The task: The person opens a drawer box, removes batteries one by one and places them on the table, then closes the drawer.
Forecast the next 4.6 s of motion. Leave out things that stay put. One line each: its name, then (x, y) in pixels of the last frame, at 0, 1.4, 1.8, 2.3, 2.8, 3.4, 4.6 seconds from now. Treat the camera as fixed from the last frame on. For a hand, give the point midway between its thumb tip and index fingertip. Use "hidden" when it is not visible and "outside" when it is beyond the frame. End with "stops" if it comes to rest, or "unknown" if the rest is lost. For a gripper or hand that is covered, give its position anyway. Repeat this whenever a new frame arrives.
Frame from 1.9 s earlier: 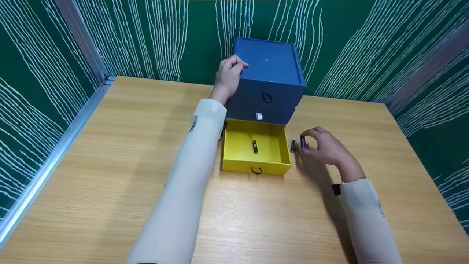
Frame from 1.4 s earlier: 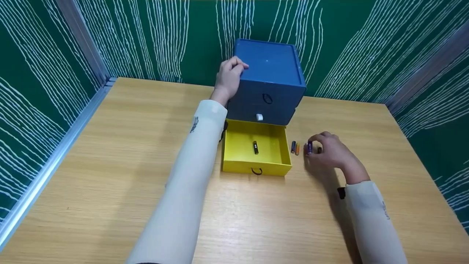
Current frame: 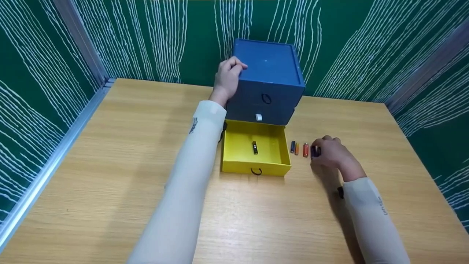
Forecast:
right hand: (321, 153) (312, 145) (310, 142) (305, 140) (298, 141) (288, 142) (270, 140)

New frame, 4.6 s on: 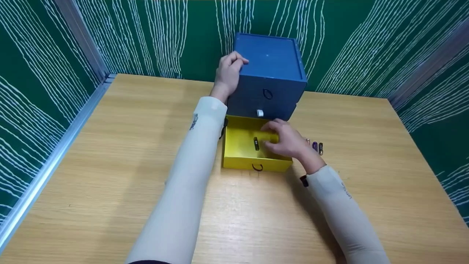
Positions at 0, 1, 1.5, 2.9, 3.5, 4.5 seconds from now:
slim black battery: (256, 144) (256, 144) (257, 144) (279, 131) (294, 129) (311, 128)
right hand: (272, 136) (265, 141) (265, 142) (289, 130) (302, 128) (320, 126)

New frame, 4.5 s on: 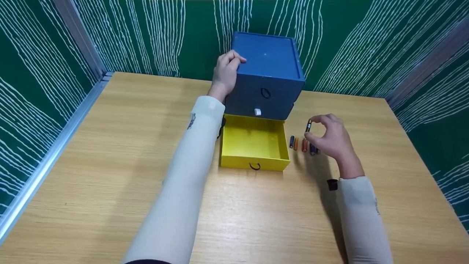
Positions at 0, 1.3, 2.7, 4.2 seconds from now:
slim black battery: (309, 127) (289, 136) stops
right hand: (317, 125) (296, 136) (302, 126) (275, 154)

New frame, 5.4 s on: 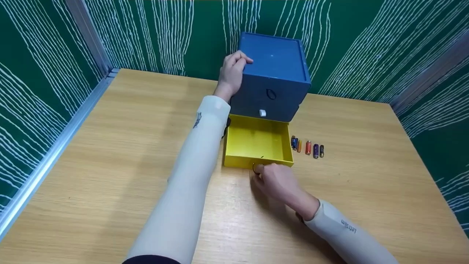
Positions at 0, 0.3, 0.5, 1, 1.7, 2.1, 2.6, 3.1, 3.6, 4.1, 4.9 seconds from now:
yellow drawer: (259, 144) (259, 144) (259, 143) (259, 141) (258, 134) (258, 129) (258, 124) stops
right hand: (266, 174) (267, 172) (267, 172) (267, 165) (265, 155) (266, 152) (265, 146) (265, 144) (265, 140) (264, 138) (262, 136)

